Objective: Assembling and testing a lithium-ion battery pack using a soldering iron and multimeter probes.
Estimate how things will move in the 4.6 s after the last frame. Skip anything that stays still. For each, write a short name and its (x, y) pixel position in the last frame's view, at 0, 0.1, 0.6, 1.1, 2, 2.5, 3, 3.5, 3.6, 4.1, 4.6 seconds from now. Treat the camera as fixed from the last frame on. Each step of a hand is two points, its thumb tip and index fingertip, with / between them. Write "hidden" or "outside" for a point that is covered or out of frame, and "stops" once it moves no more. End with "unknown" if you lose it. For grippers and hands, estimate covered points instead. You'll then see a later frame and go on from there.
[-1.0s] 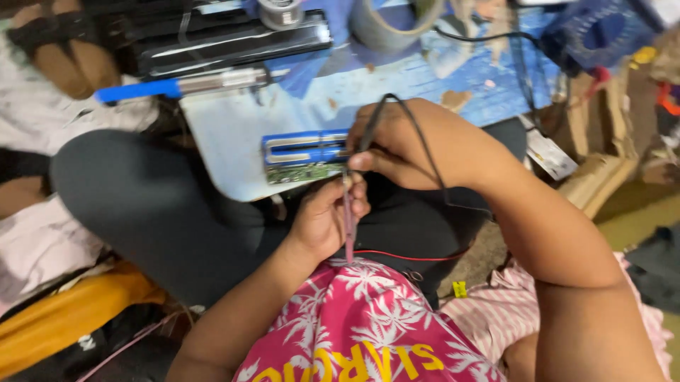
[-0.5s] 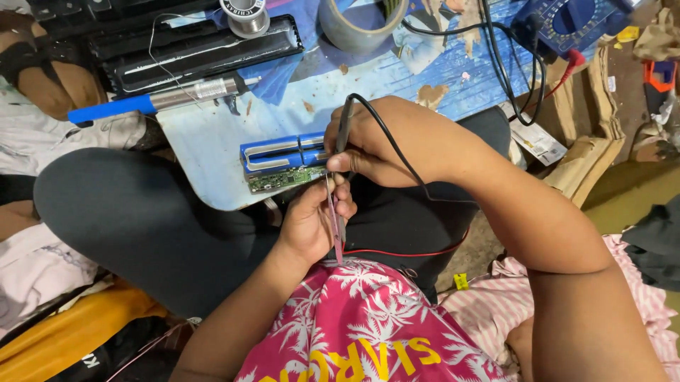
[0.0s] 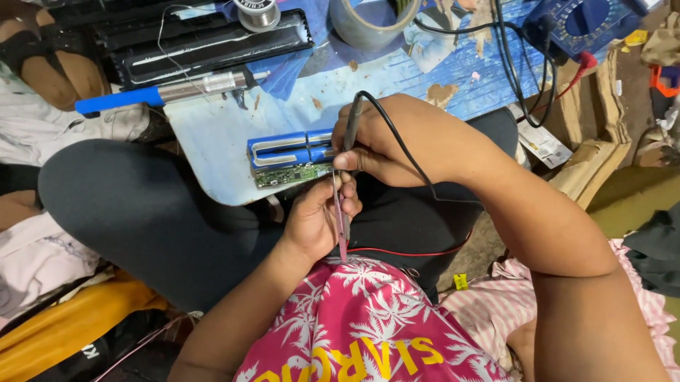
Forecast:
gray multimeter probe with black lead: (350, 132) (349, 129) (350, 127) (350, 128) (353, 130) (428, 143) (407, 177) stops
right hand: (330, 157)/(349, 157) (328, 155)/(344, 158) (329, 154)/(345, 157) (329, 153)/(348, 157) (333, 152)/(339, 154) (377, 159)/(371, 147) (362, 180)/(360, 161) (364, 177)/(360, 162) stops

